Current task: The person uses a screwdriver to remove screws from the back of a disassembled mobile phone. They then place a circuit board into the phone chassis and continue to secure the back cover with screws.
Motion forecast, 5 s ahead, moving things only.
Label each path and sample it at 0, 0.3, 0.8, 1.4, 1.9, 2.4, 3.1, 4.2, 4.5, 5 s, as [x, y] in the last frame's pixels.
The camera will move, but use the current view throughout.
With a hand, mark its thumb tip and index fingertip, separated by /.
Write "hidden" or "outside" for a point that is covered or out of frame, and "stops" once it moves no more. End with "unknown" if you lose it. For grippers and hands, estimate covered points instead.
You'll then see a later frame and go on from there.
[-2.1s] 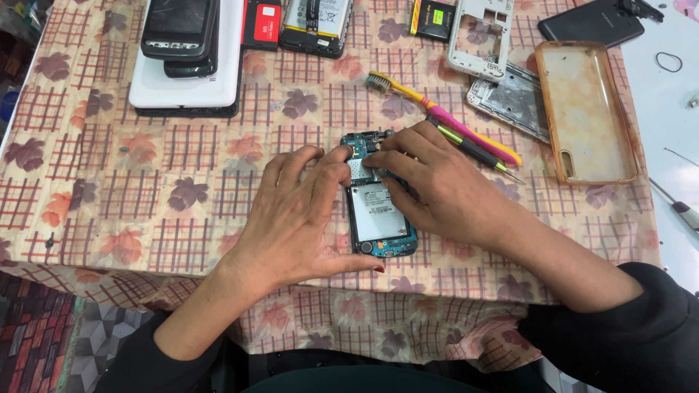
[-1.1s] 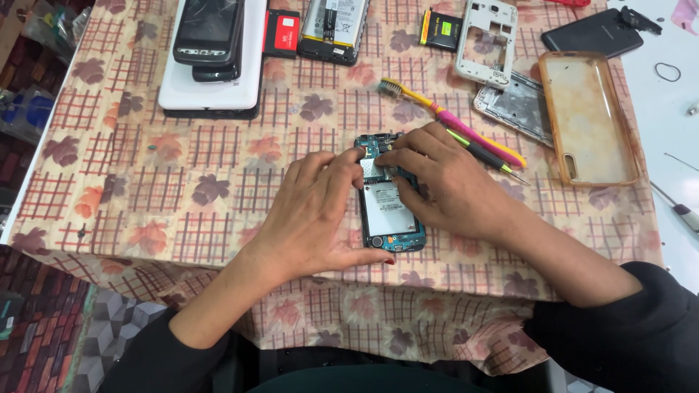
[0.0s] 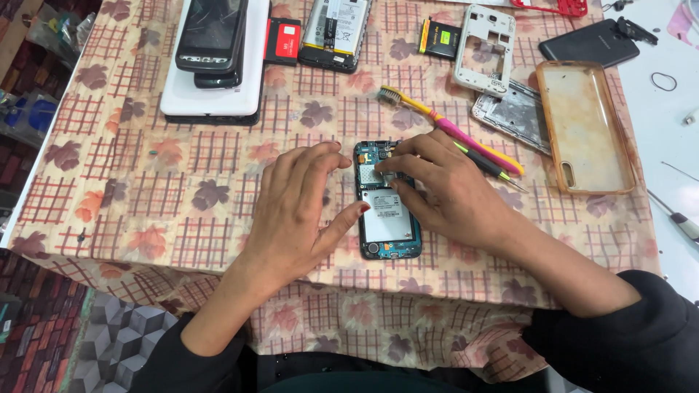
white plastic phone midframe: [485, 49] [485, 49] [483, 46] [410, 182] [385, 193] [385, 193] [385, 191] [386, 177] [397, 187] [388, 194]
left hand: [362, 207]/[339, 160] [303, 184]/[289, 170] [278, 203]/[264, 192] [348, 242]/[322, 182] [377, 272]/[350, 180] [376, 264]/[352, 190] [377, 258]/[356, 179] [357, 289]/[363, 211] [373, 269]/[367, 208] [379, 272]/[360, 191]
right hand: [401, 188]/[387, 166] [438, 145]/[431, 124] [481, 104]/[486, 68] [426, 252]/[421, 222] [399, 271]/[390, 229] [421, 265]/[403, 133] [418, 260]/[399, 129] [432, 181]/[416, 108] [430, 188]/[419, 101] [418, 197]/[408, 130]

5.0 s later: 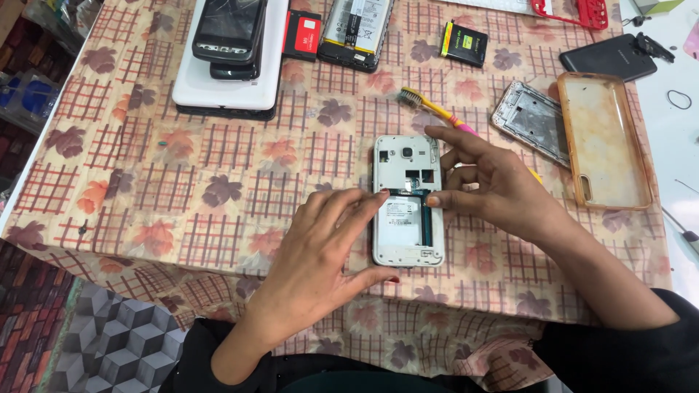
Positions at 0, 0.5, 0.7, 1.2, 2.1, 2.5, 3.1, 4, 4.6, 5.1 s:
white plastic phone midframe: [407, 201] [405, 204] [405, 205] [405, 204] [409, 212] [404, 220] stops
opened phone with blue circuit board: [405, 209] [404, 211] [403, 212] [404, 210] [410, 220] [410, 226] [406, 226] stops
left hand: [394, 279]/[377, 195] [392, 281]/[377, 214] [394, 283]/[377, 216] [398, 279]/[379, 220] [408, 292]/[383, 208] [429, 292]/[392, 219] [428, 286]/[383, 237] [428, 285]/[383, 238] [428, 287]/[385, 240] [426, 293]/[386, 239]
right hand: [436, 205]/[429, 136] [425, 207]/[411, 153] [423, 208]/[410, 156] [425, 235]/[414, 161] [424, 239]/[419, 154] [420, 206]/[407, 156] [424, 197]/[387, 173] [433, 189]/[386, 175] stops

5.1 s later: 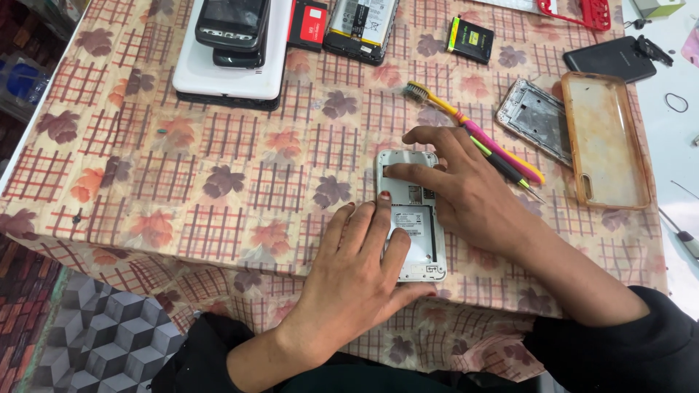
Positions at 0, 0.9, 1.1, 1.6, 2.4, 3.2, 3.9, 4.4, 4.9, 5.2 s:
green and black screwdriver: [499, 163] [499, 163] [499, 163] [499, 163] [493, 161] [493, 146] [487, 135] [523, 131] [501, 203] [503, 204]
left hand: [430, 290]/[390, 235] [428, 292]/[393, 235] [429, 291]/[392, 236] [429, 293]/[391, 237] [308, 242]/[324, 204] [317, 229]/[336, 204] [345, 233]/[346, 213] [390, 242]/[379, 218] [385, 231]/[373, 206] [387, 235]/[372, 209]
right hand: [442, 186]/[392, 169] [430, 184]/[396, 166] [430, 185]/[394, 167] [430, 189]/[390, 171] [494, 132]/[489, 115] [480, 148]/[500, 141] [479, 136]/[518, 83] [482, 144]/[574, 85] [452, 216]/[577, 174] [451, 216]/[580, 173]

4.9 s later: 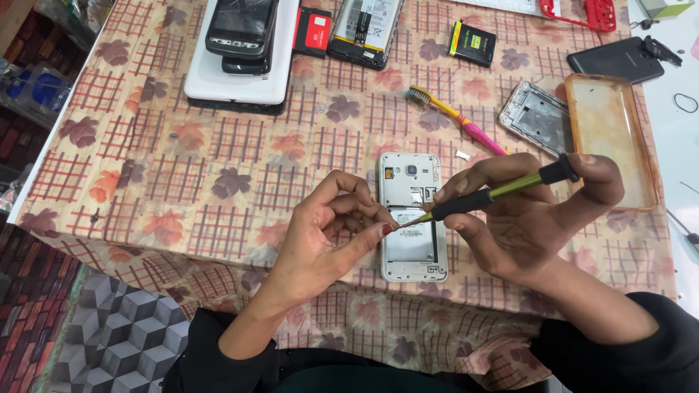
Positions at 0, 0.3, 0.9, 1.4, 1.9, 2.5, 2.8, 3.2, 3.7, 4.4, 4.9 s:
green and black screwdriver: [486, 196] [487, 197] [481, 205] [430, 219] [430, 250] [422, 270] [416, 282] [414, 281] [425, 277] [435, 305] [422, 287]
left hand: [384, 229]/[371, 204] [385, 233]/[371, 207] [390, 240]/[378, 215] [379, 289]/[373, 277] [381, 324]/[365, 302] [377, 309]/[371, 289] [396, 293]/[386, 261] [397, 292]/[386, 247] [339, 247]/[333, 193] [321, 209]/[316, 200] [323, 209]/[315, 203]
right hand: [448, 213]/[561, 169] [447, 213]/[564, 168] [443, 221]/[547, 173] [416, 250]/[466, 182] [413, 282]/[451, 229] [422, 285]/[434, 262] [417, 307]/[421, 283] [420, 317]/[413, 292] [426, 299]/[424, 291] [445, 316]/[418, 290] [431, 313]/[430, 296]

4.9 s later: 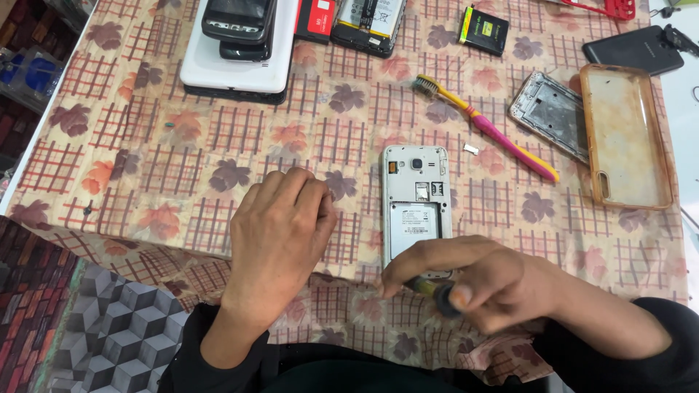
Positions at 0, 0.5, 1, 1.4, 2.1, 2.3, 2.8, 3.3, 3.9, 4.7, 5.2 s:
green and black screwdriver: [428, 289] [437, 274] [437, 262] [431, 282] [472, 239] [492, 238] [494, 240] [502, 245] [483, 260] [465, 261] [458, 267]
left hand: [325, 205]/[317, 198] [340, 235]/[334, 222] [354, 255]/[357, 242] [359, 258]/[372, 244] [387, 272]/[394, 246] [415, 284]/[416, 242] [408, 271]/[403, 228] [409, 271]/[398, 224] [425, 280]/[422, 237] [430, 282]/[424, 237] [410, 269]/[424, 239]
right hand: [438, 317]/[437, 300] [427, 292]/[436, 280] [431, 287]/[461, 258] [438, 296]/[448, 284] [439, 263]/[508, 210] [453, 258]/[526, 192] [459, 271]/[480, 236] [477, 282]/[474, 238] [460, 287]/[499, 236] [449, 286]/[473, 247] [441, 286]/[478, 262]

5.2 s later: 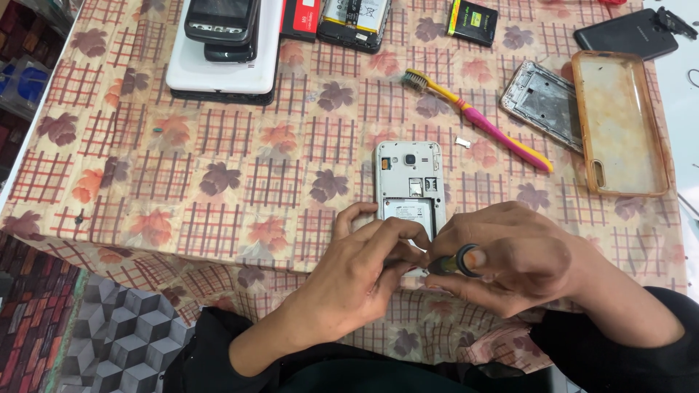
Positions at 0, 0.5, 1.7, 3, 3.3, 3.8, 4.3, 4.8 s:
green and black screwdriver: [451, 264] [456, 254] [460, 235] [458, 249] [452, 273] [458, 309] [453, 267] [453, 265]
left hand: [405, 267]/[418, 236] [430, 297]/[424, 233] [429, 290]/[419, 227] [429, 289]/[420, 229] [428, 288]/[424, 230] stops
right hand: [435, 284]/[470, 259] [444, 283]/[466, 242] [461, 262]/[497, 204] [457, 282]/[474, 241] [447, 295]/[465, 266] [482, 321]/[495, 306] [460, 294]/[483, 268] [453, 285]/[488, 268]

